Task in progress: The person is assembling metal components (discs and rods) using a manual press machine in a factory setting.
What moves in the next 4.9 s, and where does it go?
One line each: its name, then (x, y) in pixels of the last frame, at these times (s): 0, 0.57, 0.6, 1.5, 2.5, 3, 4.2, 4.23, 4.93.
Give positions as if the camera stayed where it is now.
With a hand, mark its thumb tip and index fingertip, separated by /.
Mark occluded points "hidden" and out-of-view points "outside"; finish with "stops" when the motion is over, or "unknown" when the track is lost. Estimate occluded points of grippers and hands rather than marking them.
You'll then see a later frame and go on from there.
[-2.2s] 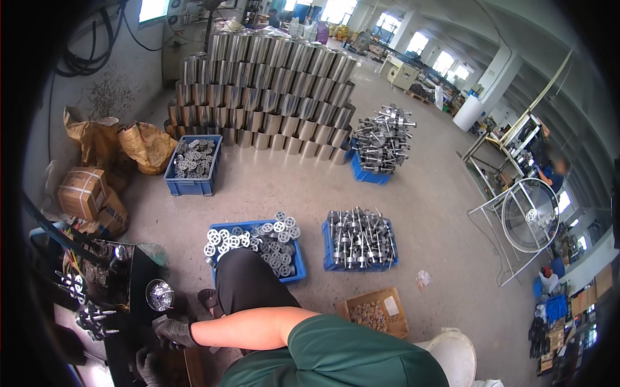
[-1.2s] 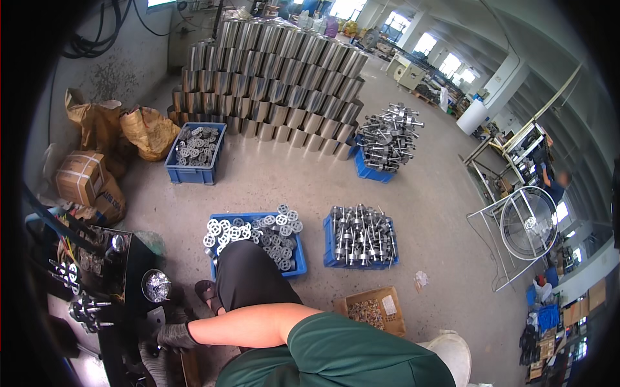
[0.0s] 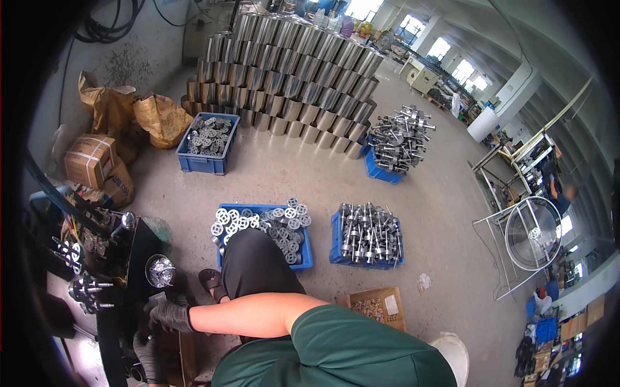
left hand: (151, 333)/(150, 330) (149, 330)/(148, 326) (153, 329)/(150, 324) (163, 323)/(159, 323) (173, 339)/(170, 337) (178, 324)/(167, 313) (177, 338)/(173, 337) (177, 338)/(172, 337) (176, 335)/(168, 331)
right hand: (153, 314)/(149, 315) (155, 319)/(151, 312) (156, 317)/(152, 312) (159, 322)/(158, 322) (177, 314)/(174, 311) (185, 323)/(183, 318) unknown

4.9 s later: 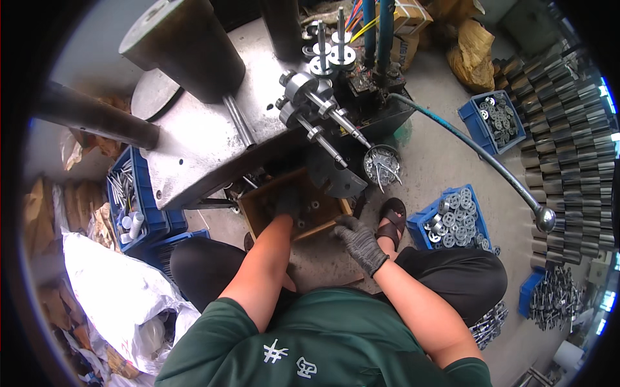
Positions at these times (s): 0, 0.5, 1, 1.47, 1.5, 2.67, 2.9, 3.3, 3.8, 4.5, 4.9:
left hand: (298, 198)/(295, 187) (329, 230)/(329, 216) (327, 228)/(330, 224) (319, 219)/(317, 205) (318, 218)/(316, 204) (323, 225)/(323, 215) (327, 233)/(326, 220) (327, 237)/(331, 227) (321, 227)/(324, 222) (323, 226)/(324, 216) (326, 226)/(325, 213)
right hand: (335, 230)/(335, 221) (332, 204)/(322, 210) (323, 213)/(318, 210) (325, 221)/(315, 207) (327, 218)/(317, 206) (331, 209)/(330, 206) (332, 209)/(330, 207) (331, 209)/(327, 205) (328, 209)/(320, 210) (330, 204)/(317, 211) (341, 197)/(327, 203)

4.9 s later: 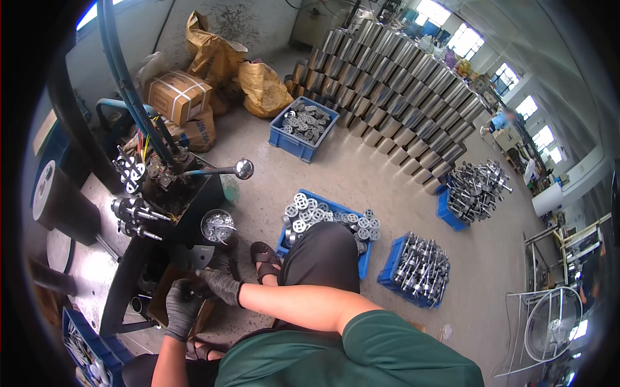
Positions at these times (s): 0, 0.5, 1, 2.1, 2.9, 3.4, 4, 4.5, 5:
flat brown cardboard box: hidden hidden hidden outside outside outside outside hidden (70, 287)
left hand: (200, 293)/(192, 284) (184, 299)/(181, 295) (171, 270)/(166, 266) outside outside outside outside unknown
right hand: (196, 267)/(195, 279) (200, 266)/(197, 274) (209, 256)/(208, 259) (213, 242)/(213, 242) (217, 229)/(216, 232) (211, 225)/(209, 226) (209, 234)/(204, 237) (174, 324)/(164, 327) (139, 248)/(120, 239)

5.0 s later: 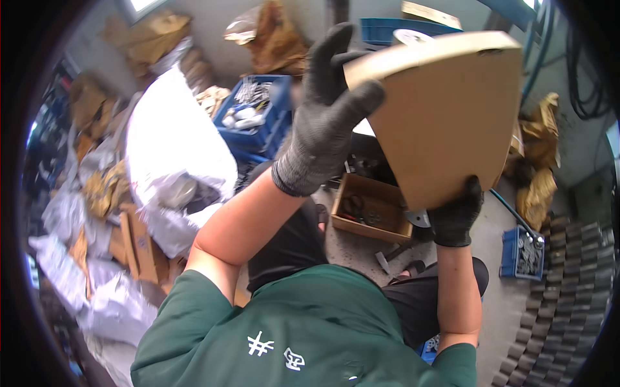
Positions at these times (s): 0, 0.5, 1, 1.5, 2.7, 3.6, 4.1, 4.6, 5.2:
flat brown cardboard box: (441, 114) (423, 209) (418, 205) (405, 208) (444, 156) (469, 150) (470, 155) (469, 158) (450, 152)
clear plastic bag: hidden hidden hidden hidden (366, 214) (353, 36) (335, 48) (325, 94) (335, 80)
left hand: (383, 85)/(377, 52) (379, 155)/(398, 171) (373, 182)/(374, 173) (360, 189)/(354, 180) (351, 208)/(351, 202) (355, 78)/(357, 60) (318, 83)/(318, 70) (343, 116)/(344, 102) (349, 125)/(353, 110)
right hand: (476, 182)/(464, 156) (452, 222)/(459, 209) (454, 218)/(459, 202) (425, 213)/(437, 201) (488, 218)/(505, 201) (484, 195)/(501, 171) (481, 200)/(500, 174) (493, 202)/(513, 183) (476, 203)/(500, 176)

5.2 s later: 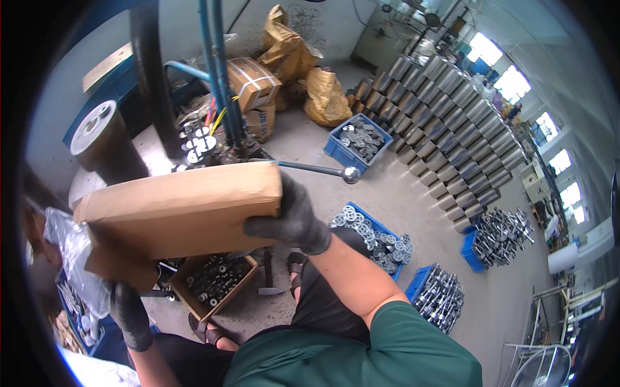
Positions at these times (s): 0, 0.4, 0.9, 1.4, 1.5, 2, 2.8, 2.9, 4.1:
flat brown cardboard box: (180, 215) (202, 247) (227, 150) (240, 172) (206, 212) (216, 144) hidden hidden hidden
clear plastic bag: (77, 259) (125, 293) (136, 165) (112, 232) hidden hidden hidden hidden hidden
left hand: (118, 281)/(109, 256) (149, 299)/(142, 249) (105, 253)/(97, 232) (138, 283)/(135, 234) (156, 296)/(160, 235) (154, 251)/(129, 215) unknown
right hand: (244, 234)/(242, 173) (274, 228)/(267, 184) (316, 155)/(300, 138) (308, 164)/(289, 150) (303, 174)/(282, 160) (290, 162)/(263, 150) (216, 214)/(197, 196) (219, 212)/(199, 195) (257, 234)/(248, 227)

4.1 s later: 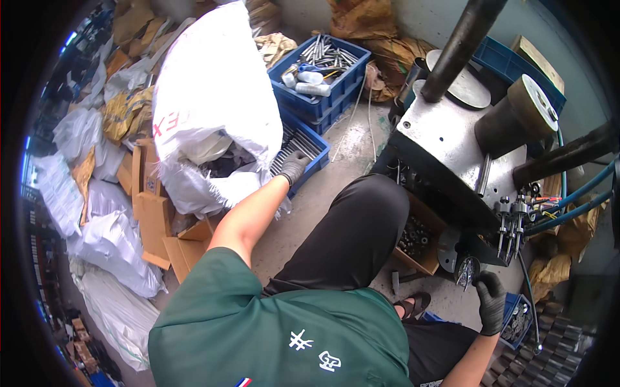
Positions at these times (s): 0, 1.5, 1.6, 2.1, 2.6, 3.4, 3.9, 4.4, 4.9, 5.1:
steel shaft rod: hidden (493, 109) (483, 127) (499, 163) (494, 161) (492, 156) (493, 155) (506, 182) (503, 246) (502, 246)
left hand: (309, 159)/(306, 158) (492, 125)/(501, 112) (486, 156)/(491, 141) (504, 176)/(504, 174) (498, 174)/(498, 175) (499, 169)/(500, 171) (497, 168)/(499, 167) (506, 205)/(510, 198) (483, 266)/(489, 250) (476, 265)/(479, 253)
right hand: (481, 284)/(483, 274) (431, 284)/(433, 275) (426, 278)/(427, 268) unknown

